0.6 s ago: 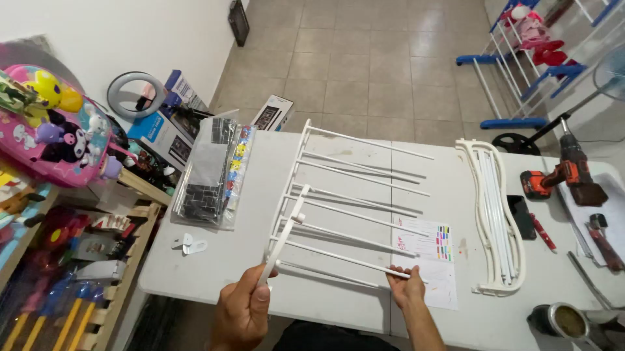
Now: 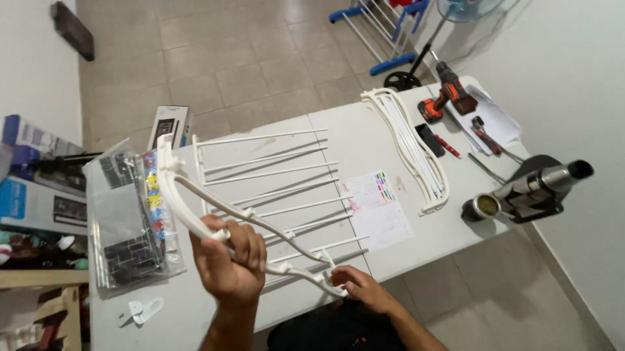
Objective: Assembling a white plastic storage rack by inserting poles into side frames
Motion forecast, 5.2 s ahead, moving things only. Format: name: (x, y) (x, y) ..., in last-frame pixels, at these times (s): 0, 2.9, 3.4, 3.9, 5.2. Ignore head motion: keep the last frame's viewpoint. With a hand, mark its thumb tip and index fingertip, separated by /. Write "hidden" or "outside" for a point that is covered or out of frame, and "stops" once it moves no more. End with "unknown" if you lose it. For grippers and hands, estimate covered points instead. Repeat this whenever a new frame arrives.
white wavy plastic side frame: (244, 224) (417, 139) (413, 143) stops
white side frame with poles: (204, 190) (204, 190) (204, 190) (204, 190) (207, 213)
white pole: hidden (276, 213) (276, 213) (276, 213) (303, 242)
white pole: hidden (290, 255) (290, 255) (290, 255) (304, 266)
left hand: (208, 245)/(224, 232) (331, 292)/(328, 282) (333, 295)/(329, 284) unknown
right hand: (347, 284)/(332, 273) (421, 180)/(426, 184) (416, 187)/(421, 193) (415, 190)/(420, 183) (339, 279)/(341, 276)

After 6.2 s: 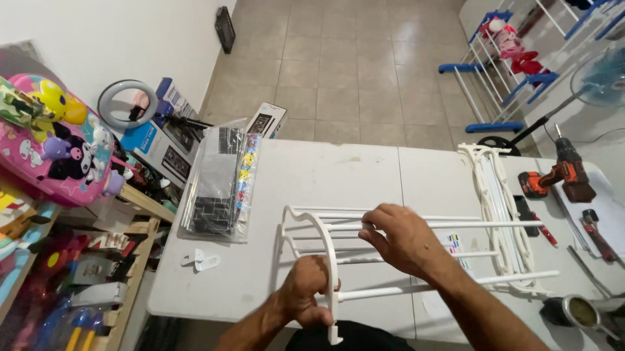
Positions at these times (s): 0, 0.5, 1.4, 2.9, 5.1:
white side frame with poles: (314, 255) (311, 275) (295, 287) (278, 302) (224, 280)
white pole: (437, 225) (461, 280) (478, 208) (393, 235) hidden
white pole: (447, 285) hidden hidden (415, 253) hidden
left hand: (330, 322)/(330, 294) (361, 321)/(329, 323) (315, 321)/(298, 331) (294, 295)/(276, 295) (232, 249)/(232, 242)
right hand: (361, 235)/(366, 228) (345, 328)/(372, 329) (351, 260)/(369, 259) (307, 296)/(314, 286) unknown

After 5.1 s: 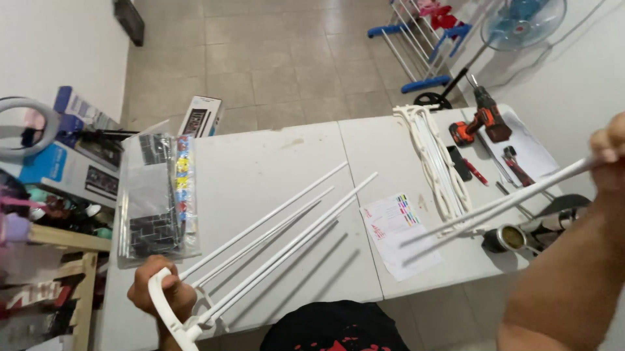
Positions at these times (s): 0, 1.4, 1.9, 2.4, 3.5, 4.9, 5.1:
white side frame with poles: (171, 307) hidden hidden hidden (215, 238) (219, 233) (228, 256)
white pole: hidden hidden hidden hidden (340, 215) (355, 204) (371, 238)

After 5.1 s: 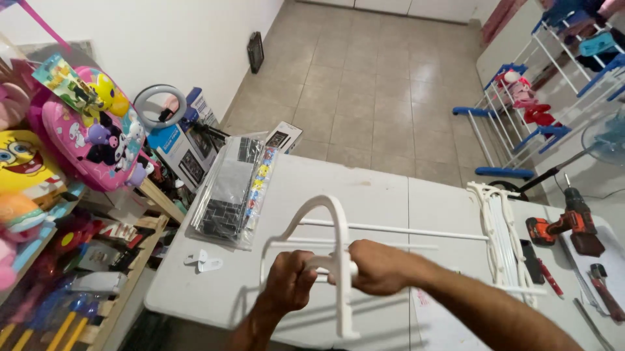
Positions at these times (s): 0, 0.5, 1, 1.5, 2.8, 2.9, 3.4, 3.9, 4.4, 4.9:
white side frame with poles: (311, 249) (305, 225) (309, 264) (296, 257) (213, 232) (242, 249) (247, 303) (235, 275) (248, 288) (234, 281)
white pole: (444, 280) (419, 241) (419, 305) (410, 291) (422, 223) (403, 222) (385, 289) (404, 244) (386, 276) (381, 291)
white pole: hidden hidden hidden hidden (339, 204) (361, 217) (397, 273) (386, 253) (385, 251) (364, 283)
left hand: (314, 271)/(315, 265) (301, 250)/(303, 242) (304, 280)/(300, 270) (296, 270)/(295, 265) (230, 257)/(240, 256) (250, 268)/(258, 263) (265, 268)/(276, 247) (261, 232)/(271, 238) (265, 240)/(266, 248) (250, 259)/(254, 247)
right hand: (329, 276)/(345, 274) (310, 255)/(325, 247) (309, 282)/(326, 296) (317, 277)/(322, 282) (351, 222)/(360, 225) (330, 224)/(340, 221) (307, 262)/(321, 275) (312, 239)/(326, 248) (308, 245)/(316, 260) (302, 264)/(314, 287)

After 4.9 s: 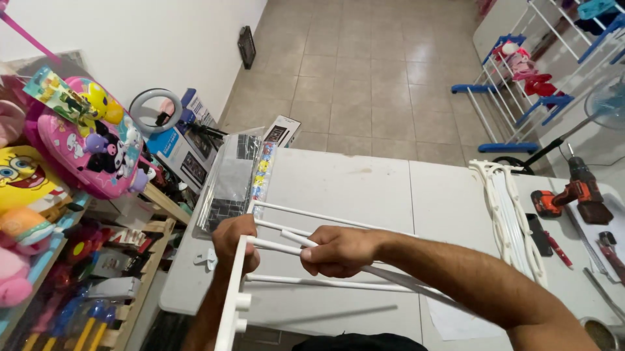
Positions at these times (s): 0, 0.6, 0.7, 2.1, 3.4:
white side frame with poles: (238, 275) (229, 223) (229, 256) (208, 210) (201, 285)
white pole: (383, 274) (403, 218) (388, 251) (414, 197) (441, 247)
white pole: (366, 268) (393, 216) (393, 236) (436, 199) (416, 284)
left hand: (252, 252)/(256, 241) (255, 203)/(264, 224) (259, 211)/(266, 226) (226, 192)/(242, 212) (216, 244)/(227, 259)
right hand: (303, 253)/(317, 276) (314, 218)/(324, 219) (310, 225)/(322, 229) (316, 200)/(317, 194) (454, 230)/(447, 229)

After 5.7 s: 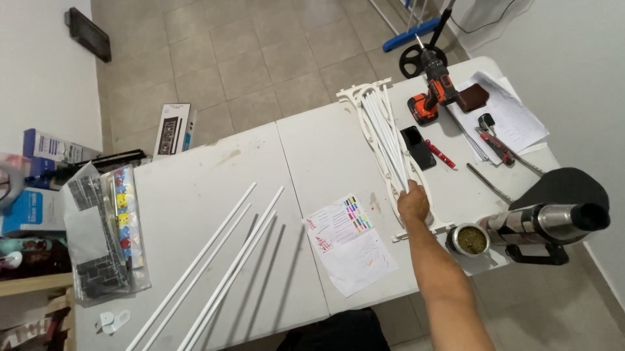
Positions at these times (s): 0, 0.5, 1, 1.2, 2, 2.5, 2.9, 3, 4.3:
white side frame with poles: hidden hidden (63, 342) (57, 323) (95, 301) (81, 268) (86, 267) (104, 259) (18, 292)
white pole: hidden hidden (246, 294) (228, 321) outside (203, 307) (182, 346) outside (182, 283)
right hand: (403, 192)/(408, 183) (403, 194)/(410, 183) (243, 310)/(244, 283) (202, 339)/(221, 322) outside (119, 342)/(144, 329) outside outside (123, 304)/(132, 301)

